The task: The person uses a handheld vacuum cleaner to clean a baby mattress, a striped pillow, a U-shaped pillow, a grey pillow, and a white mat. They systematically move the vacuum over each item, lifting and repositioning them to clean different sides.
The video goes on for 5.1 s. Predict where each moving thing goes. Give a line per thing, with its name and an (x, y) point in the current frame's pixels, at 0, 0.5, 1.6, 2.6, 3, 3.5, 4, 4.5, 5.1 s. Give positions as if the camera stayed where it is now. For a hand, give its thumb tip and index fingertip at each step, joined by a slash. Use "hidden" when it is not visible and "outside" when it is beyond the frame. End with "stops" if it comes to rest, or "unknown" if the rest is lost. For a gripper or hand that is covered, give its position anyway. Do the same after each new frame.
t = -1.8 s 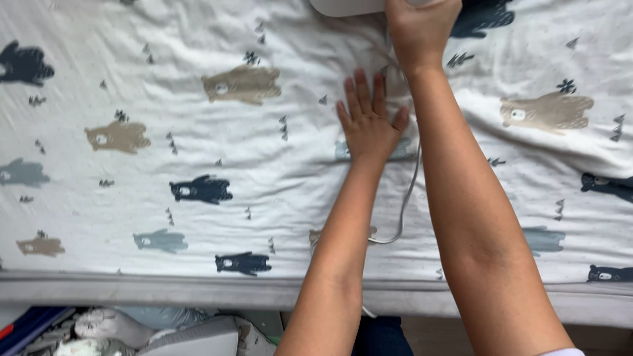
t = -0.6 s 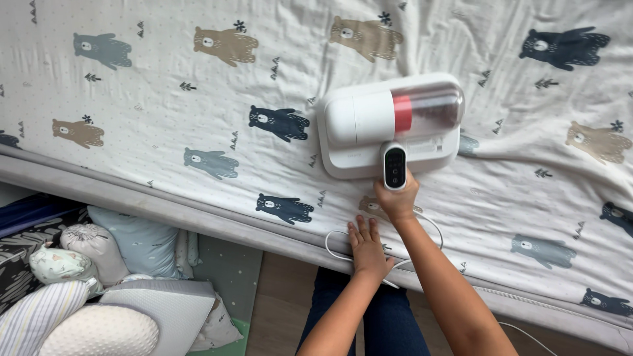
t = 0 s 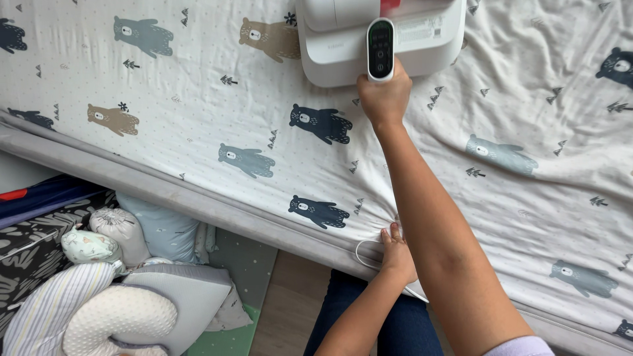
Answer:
white handheld vacuum cleaner: (381, 30) (367, 65) (403, 110) (288, 70) (303, 112) (414, 149) (423, 113) (412, 110) outside
left hand: (417, 267)/(410, 231) (409, 265)/(402, 222) (387, 230)/(377, 209) (390, 198)/(386, 179) (402, 208)/(398, 191) (455, 228)/(457, 226) (467, 214)/(456, 207) (438, 220)/(431, 210) (288, 312)/(288, 304)
right hand: (369, 74)/(375, 72) (369, 120)/(373, 114) (430, 157)/(430, 155) (310, 97)/(307, 94) (338, 143)/(338, 138) (432, 189)/(437, 186) (427, 156)/(430, 155) (415, 170)/(440, 144) (285, 312)/(281, 300)

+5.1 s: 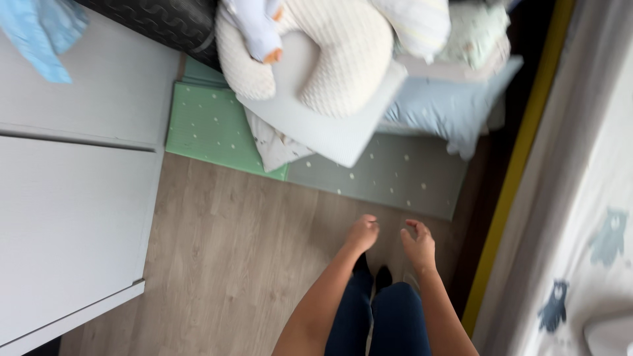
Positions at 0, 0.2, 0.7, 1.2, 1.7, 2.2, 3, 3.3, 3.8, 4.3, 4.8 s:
white handheld vacuum cleaner: (611, 338) (611, 338) (611, 338) (611, 338) (611, 338) (611, 338) outside (611, 298) outside outside outside
curved striped pillow: (415, 22) (415, 22) outside (370, 41) (515, 151) outside outside outside stops
left hand: (377, 225)/(374, 219) (361, 203)/(361, 199) (351, 136)/(351, 135) (349, 111)/(341, 111) (500, 173)/(489, 167) (586, 301)/(579, 271) (524, 238)/(530, 228) (543, 199)/(537, 196) (549, 196)/(538, 197) (546, 184)/(535, 186) (545, 223)/(532, 225)
right hand: (405, 232)/(410, 223) (404, 205)/(408, 198) (389, 29)/outside (415, 62)/(419, 65) (553, 192)/(544, 199) outside outside (588, 321)/(589, 328) outside outside (626, 324)/(625, 331)

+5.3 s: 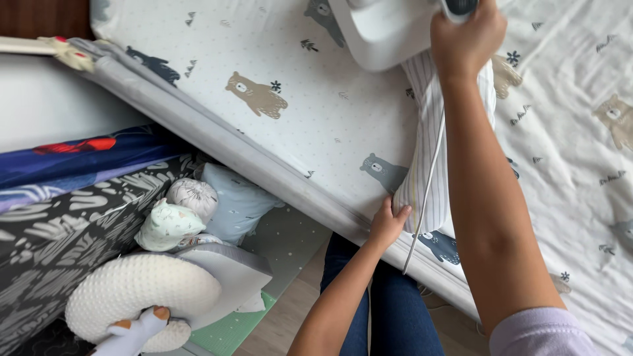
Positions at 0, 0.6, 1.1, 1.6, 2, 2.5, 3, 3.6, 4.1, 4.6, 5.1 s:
white handheld vacuum cleaner: (405, 20) (507, 145) (490, 146) (461, 20) (493, 132) (520, 254) outside (579, 230) outside outside (561, 210)
curved striped pillow: (435, 114) (446, 58) (445, 59) (439, 124) (448, 58) (506, 107) outside outside outside outside outside
left hand: (410, 208)/(393, 196) (385, 219)/(389, 205) (393, 222)/(391, 208) (391, 219)/(389, 209) (378, 221)/(386, 213) (394, 205)/(405, 211) (491, 209)/(468, 184) (439, 213)/(438, 201) (477, 200)/(459, 177) (460, 197)/(449, 184) (377, 196)/(377, 186)
right hand: (452, 20)/(464, 14) (481, 194)/(492, 194) (472, 203)/(483, 207) (480, 21)/(492, 15) (464, 179)/(476, 179) (489, 287)/(494, 287) (566, 326)/(575, 331) (526, 260)/(533, 265) outside unknown

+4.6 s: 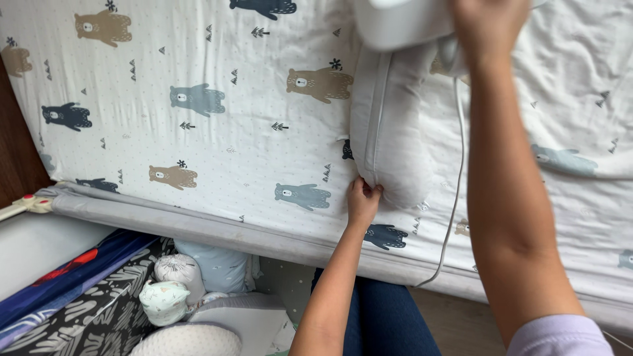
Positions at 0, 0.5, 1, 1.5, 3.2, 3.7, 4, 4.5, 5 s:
white handheld vacuum cleaner: (446, 108) (406, 181) (421, 116) hidden hidden (449, 102) (470, 143) (546, 151) (546, 153)
curved striped pillow: (391, 99) (358, 94) (358, 94) (358, 94) (397, 87) (410, 36) (430, 62) (441, 61) (484, 38)
left hand: (381, 190)/(370, 181) (312, 218)/(312, 208) (301, 219)/(302, 209) (303, 219)/(304, 211) (393, 177)/(367, 161) (353, 169)/(354, 159) (365, 151)/(355, 140) (392, 131)/(366, 117) (420, 117)/(429, 88)

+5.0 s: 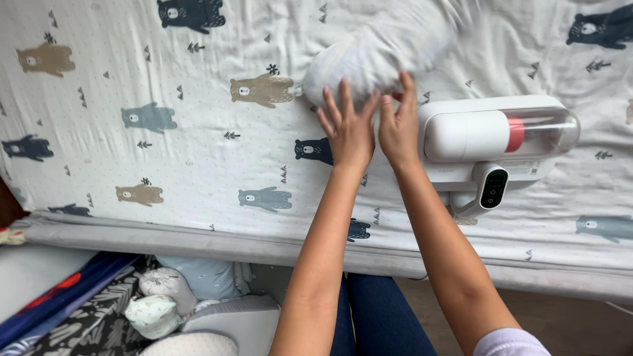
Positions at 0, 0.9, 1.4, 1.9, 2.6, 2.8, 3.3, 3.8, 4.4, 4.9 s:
white handheld vacuum cleaner: (494, 146) (494, 146) (494, 146) (494, 146) (494, 146) (494, 146) (494, 146) (494, 146) (515, 144) (359, 198)
curved striped pillow: (391, 49) hidden hidden hidden hidden hidden (442, 9) stops
white dotted U-shaped pillow: (190, 346) (190, 346) outside outside (251, 352) outside outside (15, 281) (86, 190) (81, 200)
left hand: (371, 120)/(374, 91) (284, 277)/(269, 272) outside outside outside outside outside (82, 319)/(82, 292) (219, 210)/(219, 217) (191, 235)/(191, 227)
right hand: (385, 99)/(407, 72) (266, 283)/(262, 273) outside/(213, 338) outside (301, 346)/(300, 335) (292, 353)/(295, 341) outside outside (498, 185)/(537, 180) (388, 245)/(400, 233)

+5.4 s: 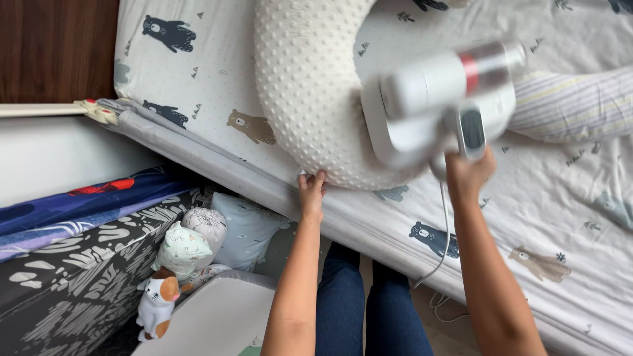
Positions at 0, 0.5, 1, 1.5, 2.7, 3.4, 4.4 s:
white handheld vacuum cleaner: (442, 104) (371, 129) outside outside outside (358, 115) (280, 71)
white dotted U-shaped pillow: (312, 94) (286, 63) (286, 63) (291, 27) (284, 54) (283, 57) (361, 117)
left hand: (321, 171)/(315, 170) (257, 185)/(261, 171) (316, 117)/(277, 115) (347, 102)/(301, 110) (341, 111)/(294, 119) (288, 171)/(291, 165) (308, 171)/(301, 170)
right hand: (457, 150)/(463, 145) (372, 176)/(391, 185) (301, 18)/(322, 19) outside outside (380, 160)/(389, 155) (290, 113)/(299, 107)

